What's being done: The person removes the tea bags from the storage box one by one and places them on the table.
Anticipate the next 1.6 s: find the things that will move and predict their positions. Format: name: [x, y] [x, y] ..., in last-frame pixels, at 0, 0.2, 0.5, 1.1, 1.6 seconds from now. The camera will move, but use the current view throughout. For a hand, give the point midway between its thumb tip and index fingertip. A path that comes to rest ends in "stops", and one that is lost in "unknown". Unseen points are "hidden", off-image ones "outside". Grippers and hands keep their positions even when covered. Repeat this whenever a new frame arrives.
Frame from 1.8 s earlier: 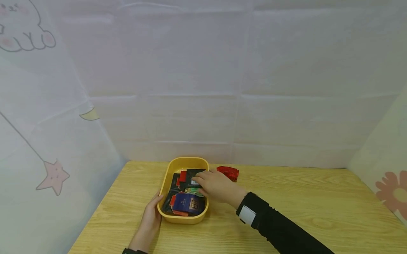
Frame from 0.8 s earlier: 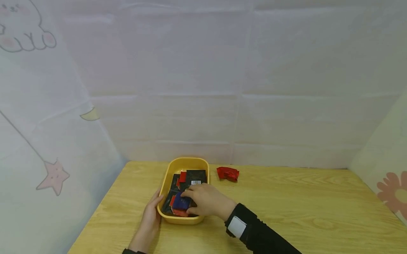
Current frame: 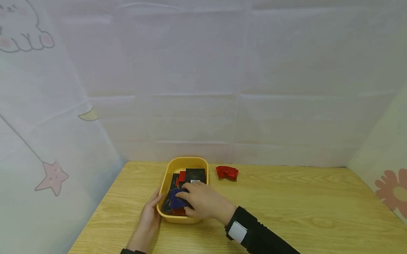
dark blue tea packet: [179, 199] [178, 198] [180, 197] [188, 190] [203, 179]
right hand: [183, 204] [182, 203] [183, 201] [192, 194] [207, 182]

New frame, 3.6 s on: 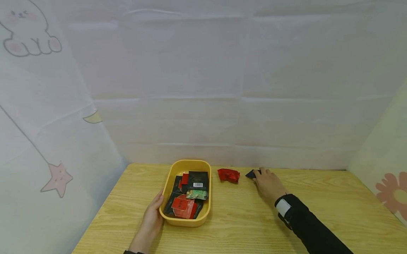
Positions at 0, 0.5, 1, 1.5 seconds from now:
right hand: [259, 176] [259, 176] [256, 174] [230, 168]

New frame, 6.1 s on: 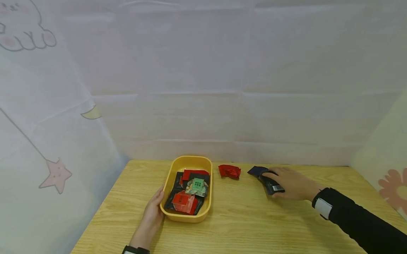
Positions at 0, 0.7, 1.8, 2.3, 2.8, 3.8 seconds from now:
black tea sachet with barcode: [272, 183] [293, 178] stops
right hand: [272, 186] [292, 181] [290, 181] [293, 175] [283, 171] [220, 171]

